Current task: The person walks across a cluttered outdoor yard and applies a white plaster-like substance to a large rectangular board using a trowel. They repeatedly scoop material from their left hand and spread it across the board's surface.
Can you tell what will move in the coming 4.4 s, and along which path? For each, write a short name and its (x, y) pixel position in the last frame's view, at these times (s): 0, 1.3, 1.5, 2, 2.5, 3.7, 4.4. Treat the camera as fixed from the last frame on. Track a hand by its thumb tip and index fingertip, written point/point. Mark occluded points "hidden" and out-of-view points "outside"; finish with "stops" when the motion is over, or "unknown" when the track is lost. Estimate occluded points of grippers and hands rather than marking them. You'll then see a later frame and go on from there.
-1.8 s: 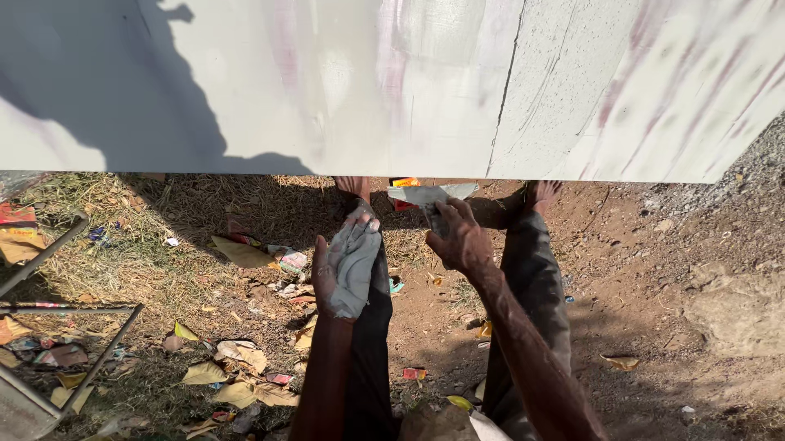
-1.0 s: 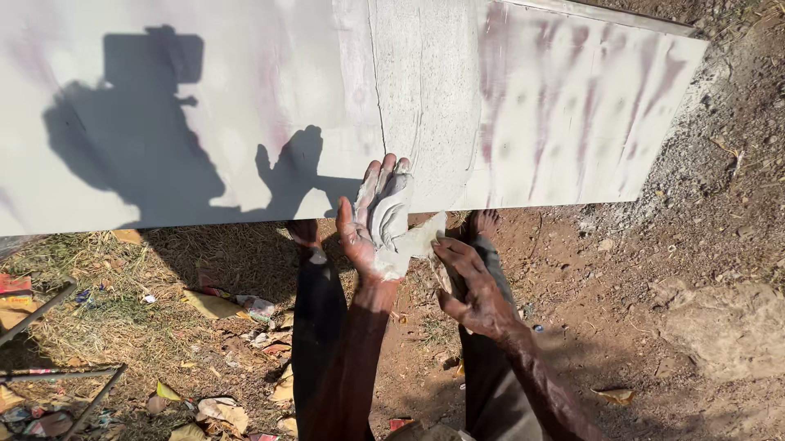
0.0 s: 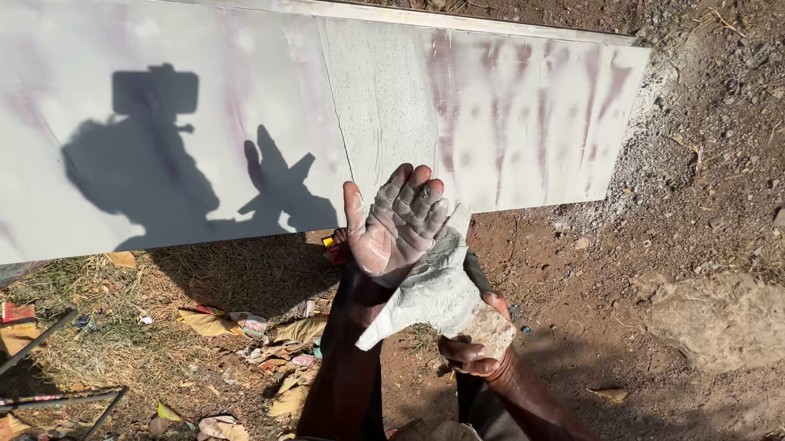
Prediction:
wide-bladed plaster trowel: (449, 300) (395, 17) (398, 17) (432, 146) (403, 241) (415, 177) (110, 37)
left hand: (351, 187)/(423, 170) (363, 256)/(391, 246) (360, 259)/(387, 248) (352, 261)/(378, 250) (335, 267)/(351, 260) (319, 234)/(364, 214) (334, 233)/(371, 218)
right hand: (496, 298)/(439, 302) (403, 68)/(415, 15) (401, 69)/(414, 18) (423, 187)/(441, 149) (395, 272)/(411, 236) (410, 209)/(421, 170) (188, 82)/(127, 28)

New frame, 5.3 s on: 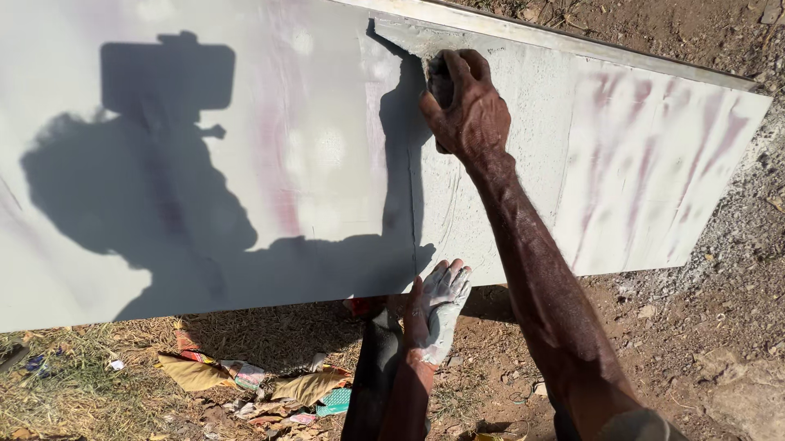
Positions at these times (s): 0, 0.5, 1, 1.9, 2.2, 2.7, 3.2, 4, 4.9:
wide-bladed plaster trowel: (435, 50) (434, 41) (443, 147) (640, 334) (577, 319) (612, 327) (654, 371) (578, 86) (565, 147)
left hand: (416, 279)/(445, 263) (414, 275)/(447, 261) (388, 301)/(421, 281) (517, 272)/(564, 261) (517, 284)/(542, 234) (644, 262)/(632, 237) (608, 246)/(682, 247) (496, 313)/(505, 298) (492, 306)/(499, 290)
right hand: (427, 98)/(450, 55) (422, 93)/(449, 50) (437, 187)/(455, 152) (637, 379)/(634, 334) (584, 362)/(594, 317) (643, 340)/(595, 316) (681, 361)/(646, 356) (571, 132)/(598, 82) (550, 193)/(575, 149)

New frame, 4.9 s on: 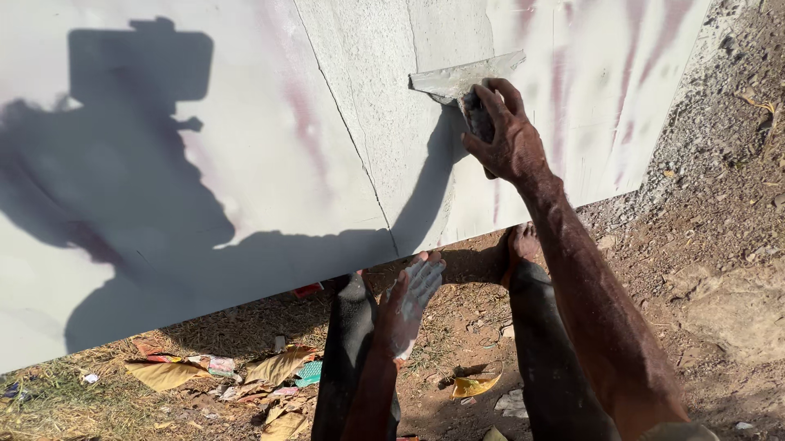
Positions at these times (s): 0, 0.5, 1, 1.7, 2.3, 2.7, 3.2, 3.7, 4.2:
wide-bladed plaster trowel: (470, 86) (471, 221) (452, 297) (443, 125) (353, 4) (351, 17) (430, 242) (609, 286) (539, 269)
left hand: (403, 274)/(423, 253) (396, 276)/(406, 254) (398, 259)/(424, 250) (369, 259)/(400, 235) (364, 256)/(394, 232) (363, 263)/(392, 238) (332, 322)/(361, 288) (472, 254)/(521, 254) (447, 236)/(489, 188)
right hand: (464, 141)/(482, 86) (453, 259)/(476, 225) (462, 334)/(465, 292) (445, 176)/(461, 133) (358, 69)/(372, 2) (354, 67)/outside (435, 284)/(440, 243) (648, 333)/(612, 286) (556, 321)/(558, 271)

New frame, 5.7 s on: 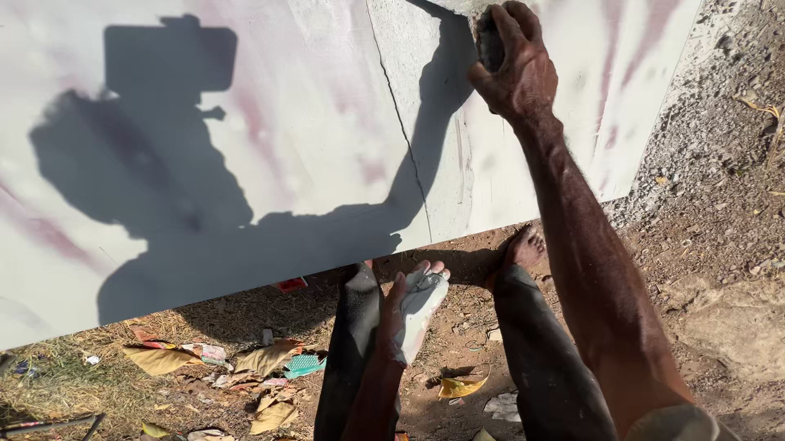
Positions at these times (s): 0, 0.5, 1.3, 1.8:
wide-bladed plaster trowel: (481, 15) (452, 6) (475, 192) (472, 242)
left hand: (396, 279)/(424, 267) (383, 264)/(417, 253) (358, 275)/(396, 257) (387, 251)/(414, 234)
right hand: (481, 73)/(500, 9) (450, 48)/outside (463, 228)/(485, 192) (459, 281)/(479, 247)

